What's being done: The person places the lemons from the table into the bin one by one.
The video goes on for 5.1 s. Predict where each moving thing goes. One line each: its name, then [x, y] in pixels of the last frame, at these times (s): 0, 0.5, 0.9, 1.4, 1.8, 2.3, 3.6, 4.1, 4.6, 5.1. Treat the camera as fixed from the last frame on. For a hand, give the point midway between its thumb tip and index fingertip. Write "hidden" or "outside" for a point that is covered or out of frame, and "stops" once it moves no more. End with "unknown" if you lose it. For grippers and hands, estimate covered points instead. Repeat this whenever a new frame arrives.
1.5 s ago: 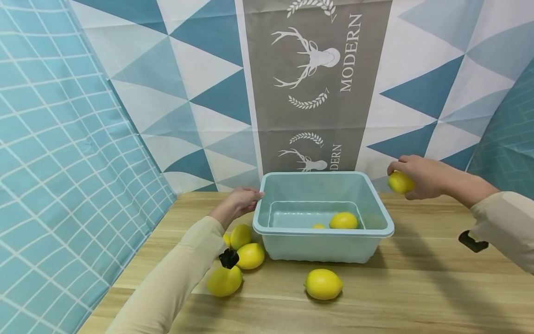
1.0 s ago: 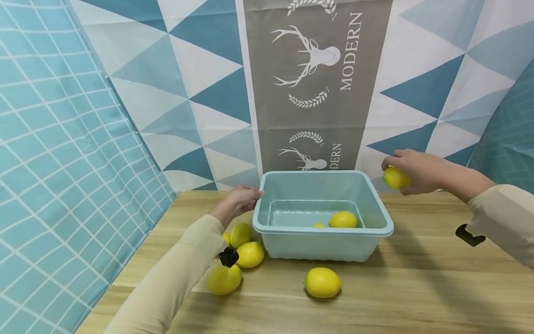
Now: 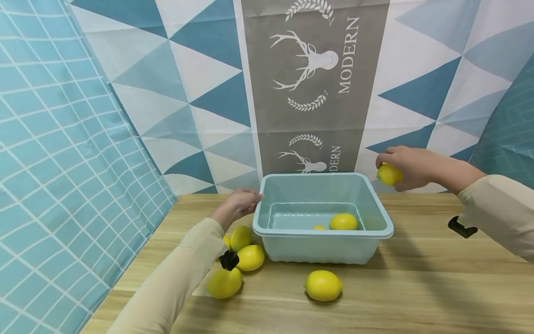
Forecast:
yellow lemon: [390, 173] [386, 174] [381, 174] [374, 175] [365, 176] [356, 177] [344, 194] [307, 211] stops
right hand: [387, 181] [384, 179] [378, 180] [372, 181] [363, 182] [352, 182] [334, 200] [334, 195] [333, 205] [334, 211]

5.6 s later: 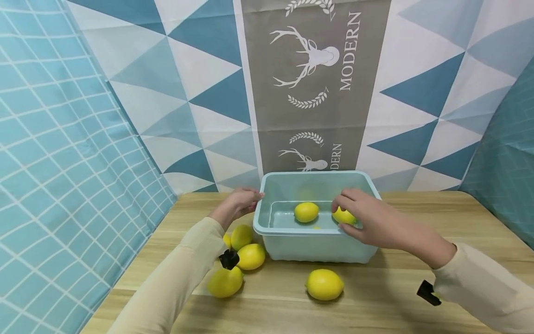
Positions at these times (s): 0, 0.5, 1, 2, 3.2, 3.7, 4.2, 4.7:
right hand: [333, 223] [336, 229] [332, 241] [317, 282] [308, 291] [308, 293] [311, 298] [312, 296]

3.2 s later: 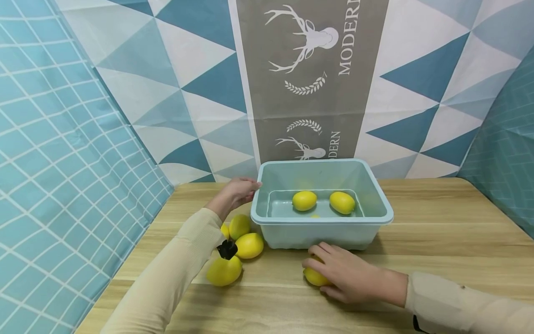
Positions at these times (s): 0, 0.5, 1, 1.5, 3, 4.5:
yellow lemon: [319, 272] [318, 273] [318, 274] [319, 275] [325, 270] [322, 244]
right hand: [306, 281] [306, 283] [309, 288] [310, 286] [318, 279] [315, 253]

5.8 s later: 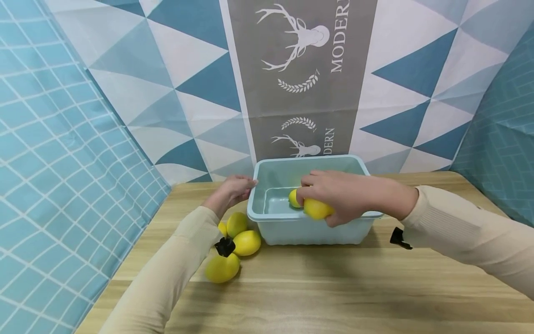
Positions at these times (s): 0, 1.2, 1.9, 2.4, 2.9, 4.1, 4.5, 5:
yellow lemon: [318, 206] [322, 171] [326, 177] [319, 206] stops
right hand: [313, 213] [316, 178] [316, 182] [326, 176] [346, 170] [361, 176] stops

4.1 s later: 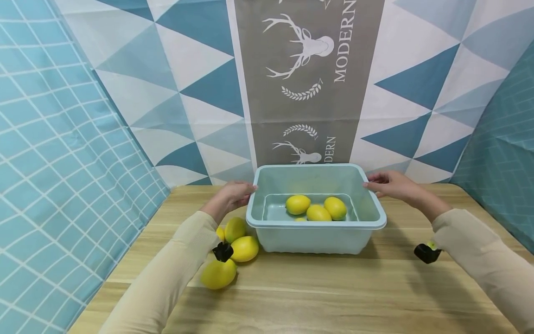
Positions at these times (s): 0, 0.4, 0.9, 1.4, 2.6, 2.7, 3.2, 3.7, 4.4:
left hand: [252, 189] [252, 189] [252, 188] [248, 195] [229, 238] [227, 242] [225, 262] [224, 269] [225, 277]

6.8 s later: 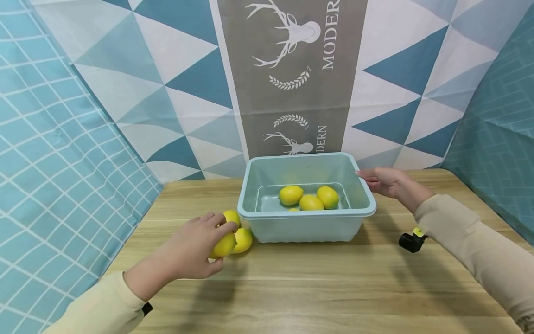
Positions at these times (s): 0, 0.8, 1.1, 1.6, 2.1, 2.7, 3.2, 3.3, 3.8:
yellow lemon: [222, 244] [237, 218] [246, 209] [257, 192] [265, 179] [278, 174] [287, 177] [286, 178] [295, 209]
left hand: [223, 247] [238, 223] [246, 214] [258, 197] [266, 184] [279, 178] [284, 182] stops

